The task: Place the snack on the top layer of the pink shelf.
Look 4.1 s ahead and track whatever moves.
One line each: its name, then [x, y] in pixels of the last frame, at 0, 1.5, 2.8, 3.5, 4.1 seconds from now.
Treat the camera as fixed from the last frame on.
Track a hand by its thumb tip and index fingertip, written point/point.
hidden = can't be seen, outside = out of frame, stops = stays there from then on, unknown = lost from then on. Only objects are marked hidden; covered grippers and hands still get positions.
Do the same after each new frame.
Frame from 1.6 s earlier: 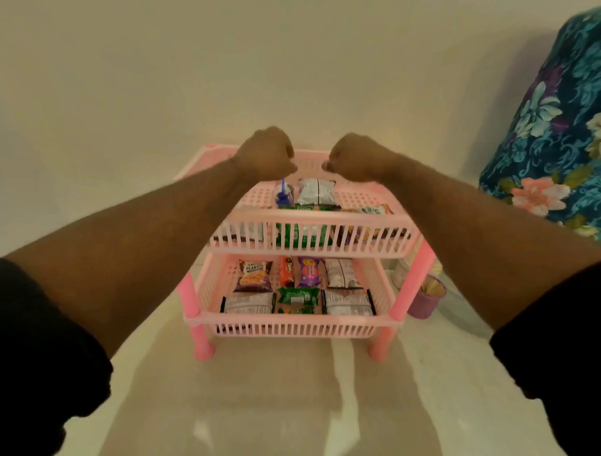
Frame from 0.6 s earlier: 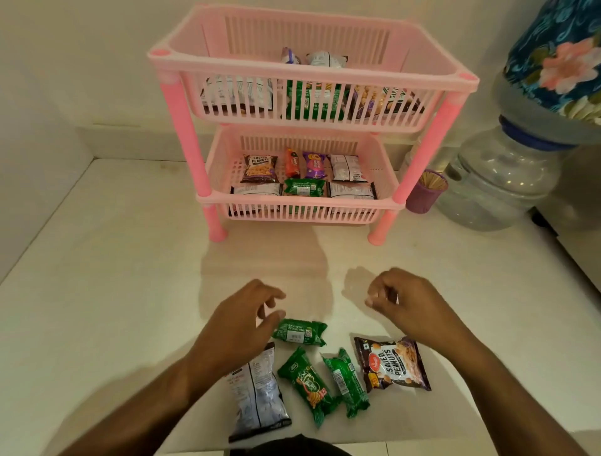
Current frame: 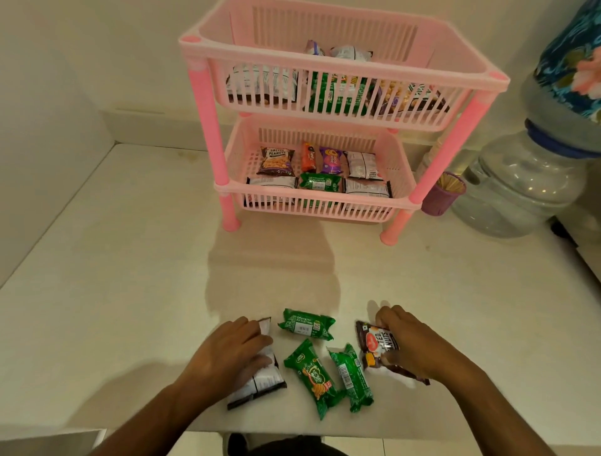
silver snack packet: [256, 369] [245, 281] [269, 47] [269, 63] [269, 69]
salted peanuts packet: [384, 349] [360, 264] [406, 25] [405, 63] [397, 67]
left hand: [268, 365]/[269, 347] [260, 287]/[271, 253] [300, 38]/[299, 16] [274, 61]/[281, 33] [271, 57]/[275, 51]
right hand: [381, 357]/[377, 325] [361, 275]/[357, 245] [404, 21]/[412, 23] [392, 52]/[403, 46] [388, 74]/[396, 69]

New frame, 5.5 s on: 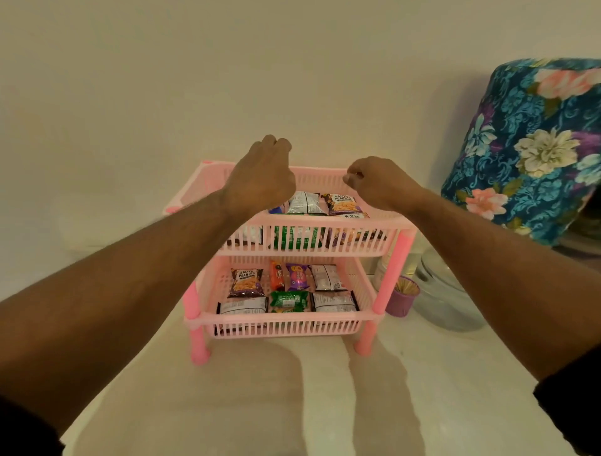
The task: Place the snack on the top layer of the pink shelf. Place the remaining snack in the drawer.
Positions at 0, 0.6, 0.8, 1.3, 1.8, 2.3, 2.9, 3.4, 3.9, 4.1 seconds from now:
left hand: [284, 172]/[289, 150] [336, 309]/[340, 304] [342, 356]/[346, 350] outside/[414, 449] outside outside outside outside outside outside
right hand: [346, 173]/[352, 180] [374, 279]/[378, 265] [384, 350]/[389, 336] outside outside outside outside outside outside outside

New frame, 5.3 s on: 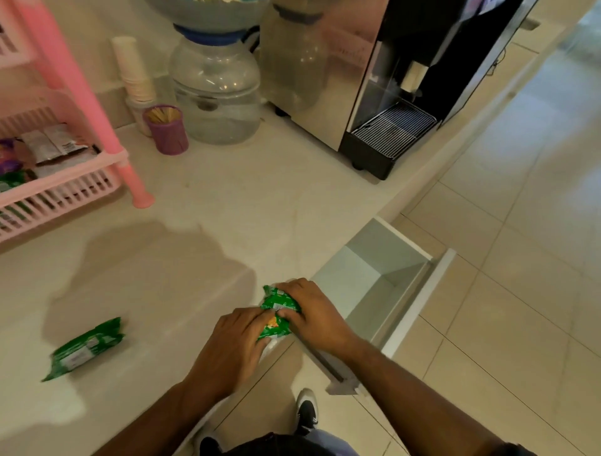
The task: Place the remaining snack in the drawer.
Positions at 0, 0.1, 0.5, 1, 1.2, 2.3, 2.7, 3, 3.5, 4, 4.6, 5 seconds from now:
green biscuit packet with barcode: [85, 349] [85, 349] [85, 349] [85, 349] [85, 349] [85, 349] [85, 349] [85, 349] [112, 334] [198, 308] [344, 297] [339, 299]
green biscuit packet with orange picture: [270, 326] [292, 320] [348, 307] [344, 326] [345, 326] [341, 334] stops
green biscuit packet with barcode: [280, 300] [301, 295] [361, 289] [354, 306] [352, 310] [358, 308] stops
left hand: [270, 341]/[273, 314] [295, 335]/[299, 308] [349, 312]/[344, 296] [342, 325]/[333, 318] [344, 324]/[336, 318] [305, 289]/[302, 280] [172, 320]/[164, 297] [103, 359]/[82, 303] [111, 355]/[110, 322] [199, 324]/[194, 294] [349, 305]/[345, 286] [337, 304]/[327, 295]
right hand: [278, 307]/[276, 286] [304, 302]/[301, 283] [366, 294]/[358, 285] [357, 305]/[349, 297] [351, 307]/[345, 298] [333, 293]/[321, 283] [215, 305]/[217, 292] [179, 309]/[184, 296] [181, 300]/[186, 293] [223, 294]/[229, 284] [398, 302]/[413, 289] [411, 305]/[427, 299]

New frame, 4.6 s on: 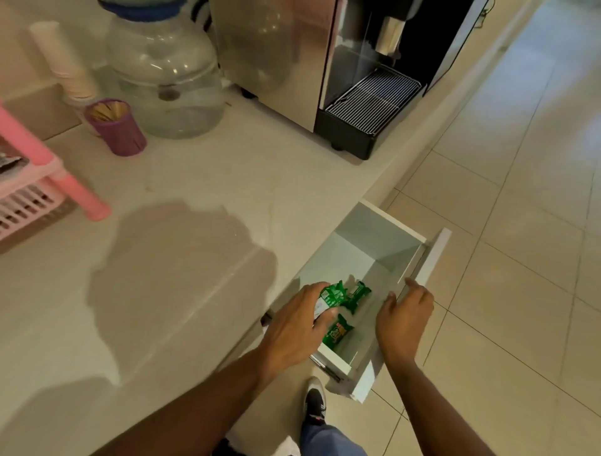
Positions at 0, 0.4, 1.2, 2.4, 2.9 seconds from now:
white drawer: [362, 291] [362, 291] [362, 291] [321, 259] [318, 269]
left hand: [335, 307]/[330, 285] [328, 299]/[318, 289] [325, 312]/[318, 287] [238, 268]/[239, 265] [238, 268]/[240, 267]
right hand: [391, 295]/[406, 279] [405, 296]/[423, 287] [405, 296]/[422, 286] [328, 234]/[333, 236] [306, 241]/[333, 235]

